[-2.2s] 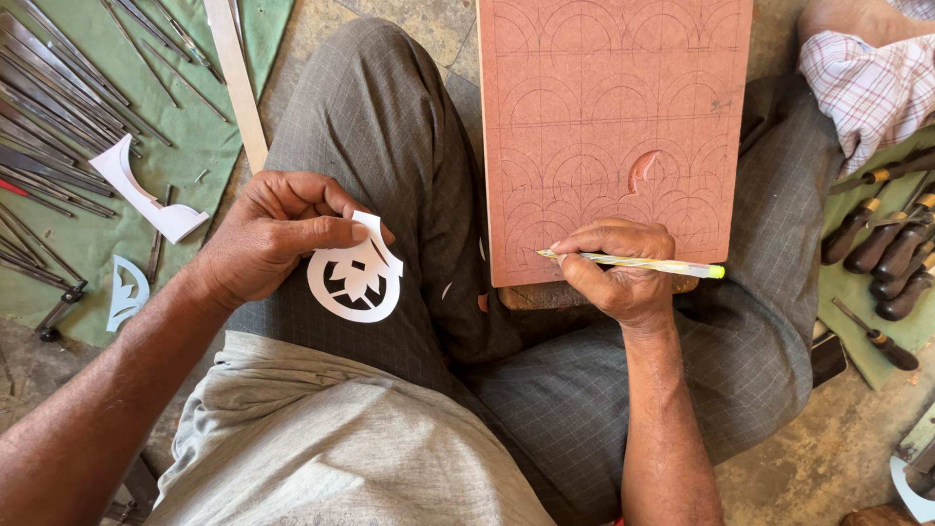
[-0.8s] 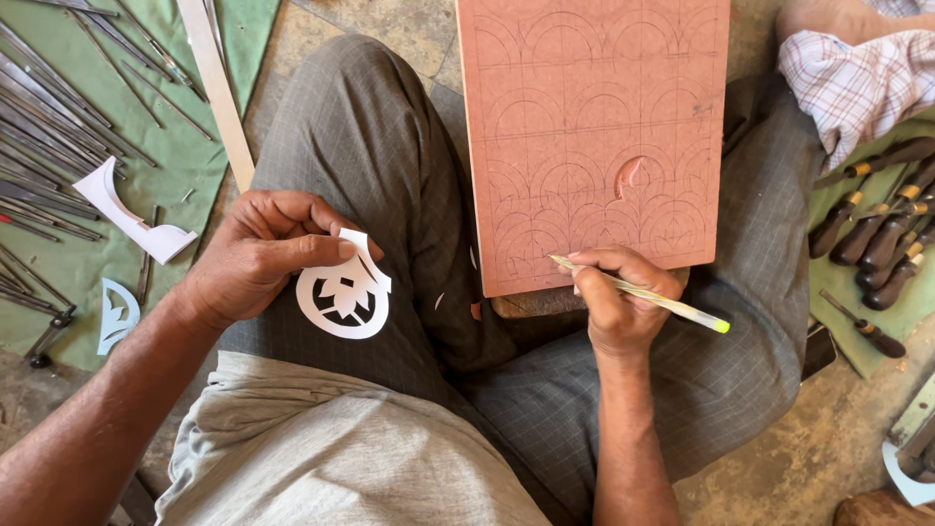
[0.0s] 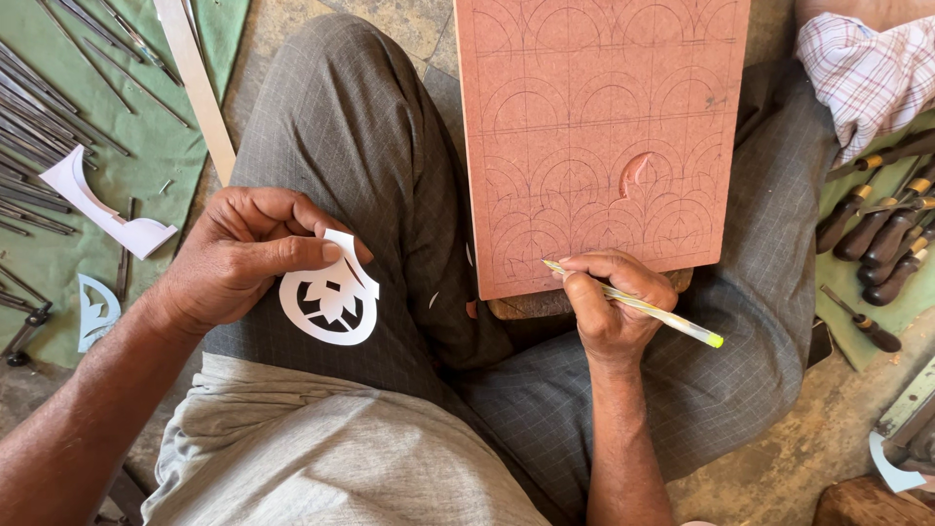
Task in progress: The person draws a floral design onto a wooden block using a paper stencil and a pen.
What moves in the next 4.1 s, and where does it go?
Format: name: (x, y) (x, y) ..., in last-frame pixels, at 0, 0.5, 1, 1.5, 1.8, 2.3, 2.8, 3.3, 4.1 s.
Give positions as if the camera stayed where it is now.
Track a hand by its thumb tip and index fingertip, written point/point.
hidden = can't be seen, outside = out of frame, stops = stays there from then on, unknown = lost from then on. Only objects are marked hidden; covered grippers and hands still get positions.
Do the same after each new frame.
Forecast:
white floral paper stencil: (330, 291) (328, 290) (341, 287) (540, 356) (538, 361) (543, 349) (548, 335) (518, 345) (505, 361)
yellow ballpoint pen: (634, 302) (630, 303) (682, 350) (615, 422) (600, 425) (580, 437) (558, 445) (608, 403) (587, 424)
left hand: (328, 250)/(339, 247) (326, 248)/(336, 247) (338, 245)/(347, 242) (552, 333)/(565, 323) (556, 335)/(556, 325) (554, 353)/(541, 351) (515, 329)/(514, 341) (501, 335)/(505, 337) (497, 358)/(504, 333)
right hand: (583, 268)/(572, 260) (572, 274)/(562, 270) (626, 301)/(620, 275) (544, 384)/(574, 384) (547, 372)/(571, 390) (562, 377)/(588, 400) (507, 396)/(552, 406) (548, 355)/(577, 358) (539, 371)/(565, 380)

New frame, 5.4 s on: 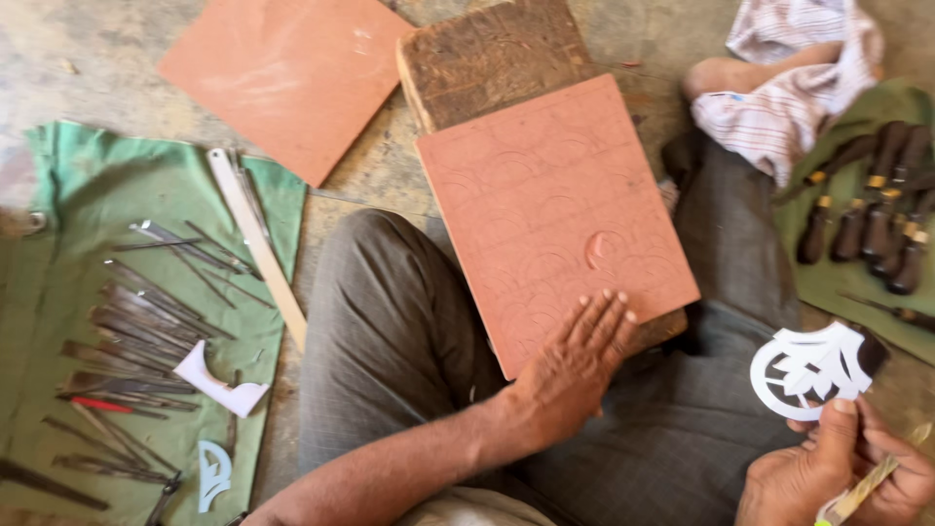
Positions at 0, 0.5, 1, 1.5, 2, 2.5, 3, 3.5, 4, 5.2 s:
white floral paper stencil: (806, 371) (545, 237) (527, 302) (511, 245) (515, 246) (514, 237) (514, 236) stops
yellow ballpoint pen: (871, 479) (632, 262) (590, 290) (584, 268) (582, 263) (582, 254) (581, 254) (582, 254) stops
left hand: (602, 415)/(628, 318) (506, 284)/(502, 269) (513, 296)/(522, 255) (507, 259)/(487, 254) (520, 279)/(499, 224) (514, 268)/(495, 218) (517, 268)/(496, 217) (517, 268)/(496, 217) (513, 266)/(495, 211) (519, 266)/(496, 208)
right hand: (833, 413)/(862, 430) (582, 234)/(598, 233) (546, 284)/(546, 276) (533, 254)/(552, 246) (536, 255)/(551, 248) (533, 250)/(549, 242) (533, 247)/(547, 240) (533, 248)/(547, 240) (538, 242)/(549, 229) (535, 239)/(550, 230)

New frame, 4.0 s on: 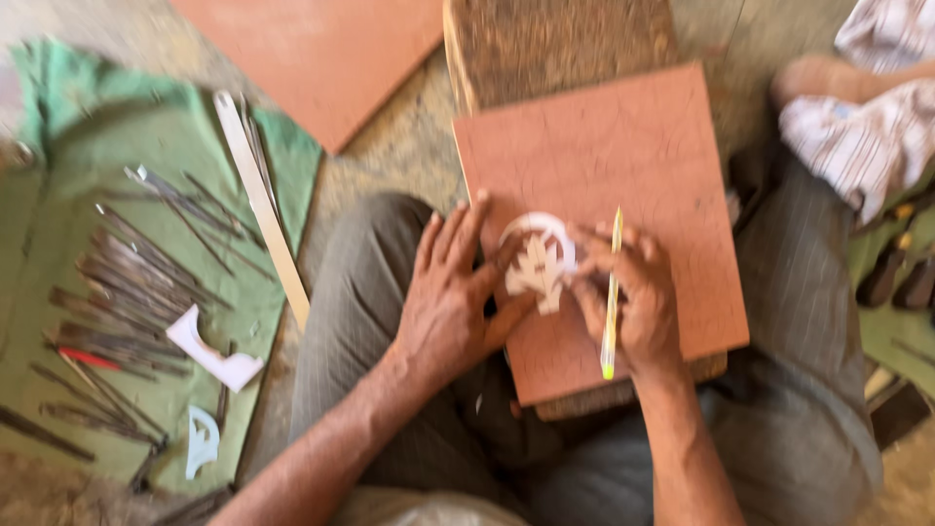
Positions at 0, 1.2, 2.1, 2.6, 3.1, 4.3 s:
yellow ballpoint pen: (612, 294) (617, 291) (678, 295) (610, 235) (623, 248) (597, 259)
right hand: (564, 276)/(579, 263) (561, 272)/(580, 266) (640, 259)/(605, 234) (558, 244)/(544, 238) (569, 254)/(556, 246) (547, 270)/(534, 262)

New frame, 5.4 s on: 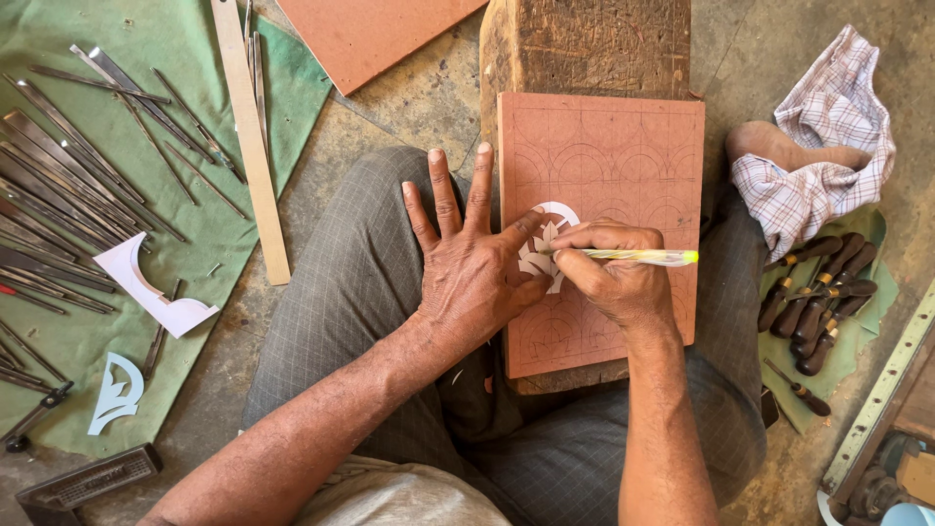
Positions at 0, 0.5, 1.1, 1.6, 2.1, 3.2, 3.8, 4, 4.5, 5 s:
left hand: (547, 286)/(548, 217) (545, 288)/(546, 218) (545, 289)/(547, 219) (546, 289)/(547, 218) (541, 291)/(546, 218) (543, 290)/(546, 219) (542, 292)/(547, 218) (540, 291)/(545, 221) (546, 283)/(540, 212) (545, 287)/(531, 237)
right hand: (565, 250)/(554, 242) (566, 248)/(554, 239) (562, 247)/(554, 236) (566, 245)/(558, 234) (572, 246)/(561, 237) (570, 240)/(560, 230) (571, 233)/(567, 222) stops

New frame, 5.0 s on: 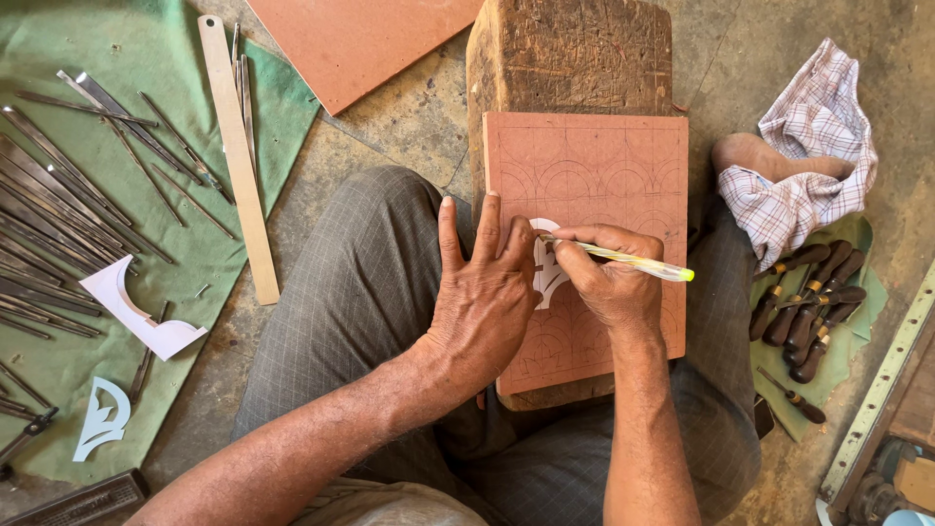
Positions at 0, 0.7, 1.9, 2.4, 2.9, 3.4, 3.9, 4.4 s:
yellow ballpoint pen: (617, 257) (621, 266) (621, 279) (623, 281) (629, 277) (637, 284) (625, 287) (621, 291)
left hand: (536, 301)/(521, 251) (538, 303)/(532, 249) (537, 295)/(535, 241) (536, 298)/(534, 242) (538, 300)/(538, 242) (533, 296)/(542, 244) (515, 296)/(544, 242) (517, 295)/(541, 242)
right hand: (565, 243)/(559, 232) (567, 248)/(559, 239) (571, 257)/(561, 249) (574, 257)/(563, 249) (576, 253)/(566, 245) (584, 256)/(573, 248) (575, 261)/(567, 250) (574, 266)/(563, 255)

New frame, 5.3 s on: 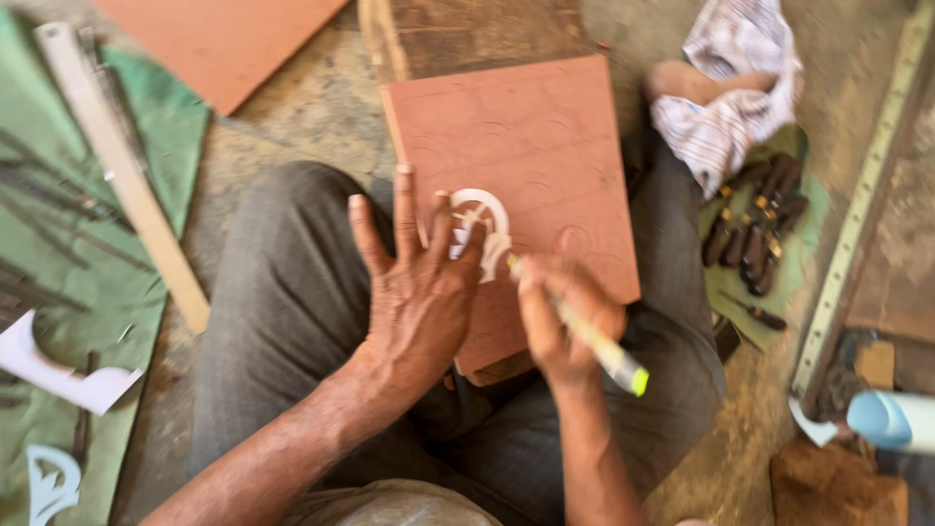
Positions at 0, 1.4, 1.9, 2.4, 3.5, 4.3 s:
white floral paper stencil: (476, 235) (476, 240) (478, 234) (473, 237) (471, 243) (393, 131)
yellow ballpoint pen: (579, 324) hidden hidden hidden (715, 443) (711, 449)
left hand: (457, 276)/(475, 219) (474, 281)/(484, 233) (477, 275)/(486, 228) (472, 278)/(479, 234) (464, 281)/(452, 206) (390, 162)/(332, 92)
right hand: (537, 275)/(531, 270) (714, 409)/(698, 387) unknown

